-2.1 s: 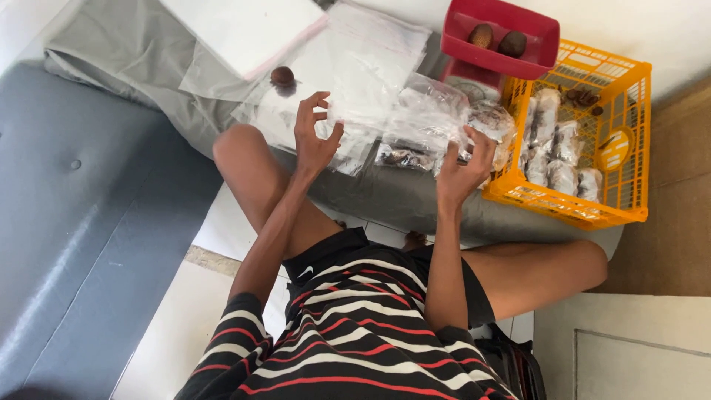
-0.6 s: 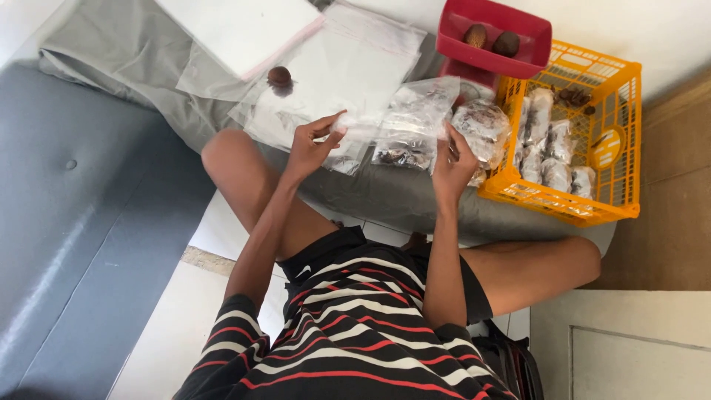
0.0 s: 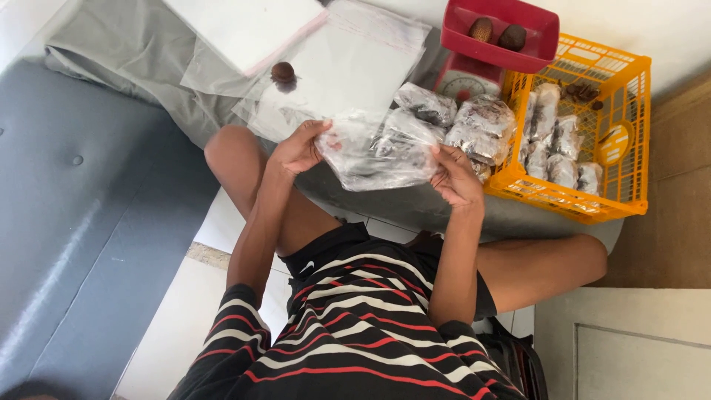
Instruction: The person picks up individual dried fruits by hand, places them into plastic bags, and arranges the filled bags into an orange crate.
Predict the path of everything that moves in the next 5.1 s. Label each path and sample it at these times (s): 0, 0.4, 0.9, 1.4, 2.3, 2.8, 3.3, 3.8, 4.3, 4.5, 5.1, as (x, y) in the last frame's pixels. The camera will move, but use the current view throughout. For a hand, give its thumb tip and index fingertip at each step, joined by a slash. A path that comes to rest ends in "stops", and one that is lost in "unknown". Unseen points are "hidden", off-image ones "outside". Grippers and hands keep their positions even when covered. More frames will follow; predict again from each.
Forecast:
clear plastic bag: (380, 151) (375, 151) (376, 139) (400, 134) (397, 134) (387, 118) (371, 103) (366, 92) (356, 97) stops
left hand: (331, 124)/(338, 130) (317, 116)/(321, 124) (328, 118)/(333, 119) (341, 127)/(335, 112) (346, 110)/(342, 79) (351, 118)/(333, 73) (343, 116)/(331, 83) (328, 116)/(339, 103) (328, 121)/(328, 89) (328, 119)/(321, 82) (328, 118)/(318, 91)
right hand: (435, 150)/(429, 145) (442, 139)/(432, 148) (424, 136)/(424, 132) (451, 132)/(471, 113) (451, 135)/(472, 113) (423, 131)/(457, 95) (416, 81)/(438, 45) (400, 60)/(407, 40) (394, 95)/(390, 69) (392, 96)/(385, 71) (453, 70)/(451, 57)

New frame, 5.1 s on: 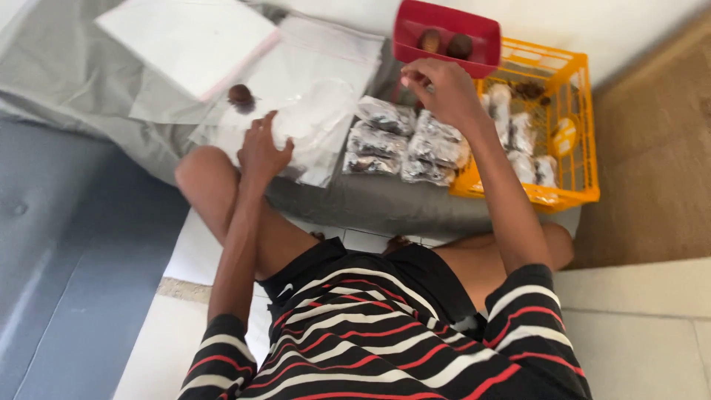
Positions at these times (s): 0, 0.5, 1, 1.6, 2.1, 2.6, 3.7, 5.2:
clear plastic bag: (311, 117) (311, 112) (313, 123) (315, 127) (314, 127) (312, 128) stops
light brown oval dried fruit: (431, 41) (431, 41) (431, 41) (431, 41) (421, 42) (422, 38) (322, 85) (301, 142)
left hand: (289, 139)/(276, 113) (287, 137)/(274, 109) (289, 145)/(278, 117) (289, 145)/(279, 118) (288, 146)/(276, 118) (288, 149)/(274, 122) (291, 151)/(274, 126) (290, 156)/(277, 128)
right hand: (405, 84)/(402, 72) (431, 48)/(433, 55) (464, 12)/(466, 22) (425, 31)/(435, 18) (421, 43)/(433, 27) (431, 41)/(442, 34) (327, 75)/(334, 63) (323, 108)/(324, 108)

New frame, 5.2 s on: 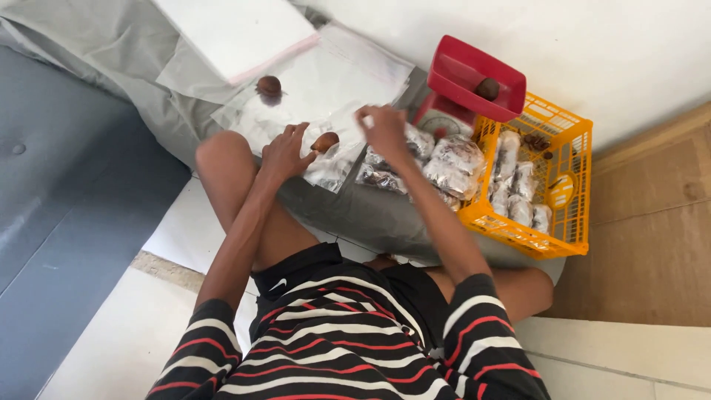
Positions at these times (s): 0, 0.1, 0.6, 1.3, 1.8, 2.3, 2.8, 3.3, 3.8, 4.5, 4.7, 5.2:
dark brown round dried fruit: (487, 89) (487, 89) (487, 89) (485, 84) (494, 37) (387, 74) (345, 128) (340, 132) (344, 135) (340, 141) stops
left hand: (316, 154)/(309, 125) (315, 155)/(308, 126) (318, 152)/(308, 125) (315, 151)/(307, 125) (317, 155)/(309, 129) (318, 157)/(314, 138) (317, 158)/(311, 127) (312, 153)/(310, 125) (303, 141)/(278, 125) (307, 120)/(292, 120) (306, 114)/(294, 116) (293, 109)/(287, 101)
right hand: (357, 116)/(358, 116) (390, 107)/(385, 102) (484, 76)/(497, 65) (485, 87)/(498, 79) (489, 37)/(501, 34) (391, 67)/(391, 61) (339, 135)/(352, 123) (339, 122)/(354, 127) (366, 125)/(377, 117) (353, 113)/(367, 120) (358, 116)/(365, 120) (371, 121)/(381, 121)

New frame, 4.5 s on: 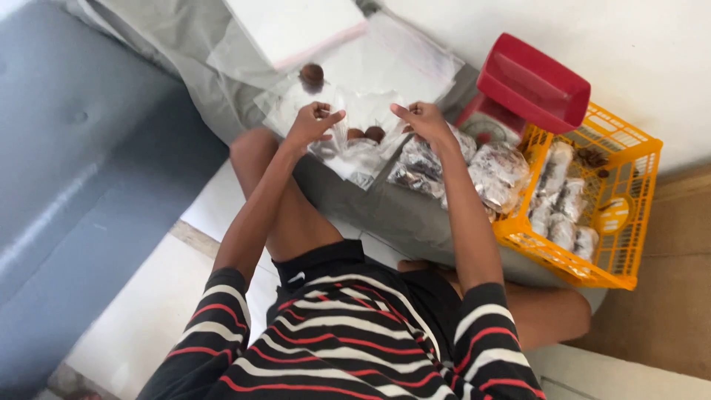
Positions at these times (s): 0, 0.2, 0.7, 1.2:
left hand: (343, 111)/(329, 109) (343, 105)/(331, 105) (331, 99)/(326, 90) (315, 88)/(310, 82)
right hand: (391, 107)/(404, 116) (395, 111)/(402, 116) (409, 117)/(419, 118) (427, 124)/(427, 117)

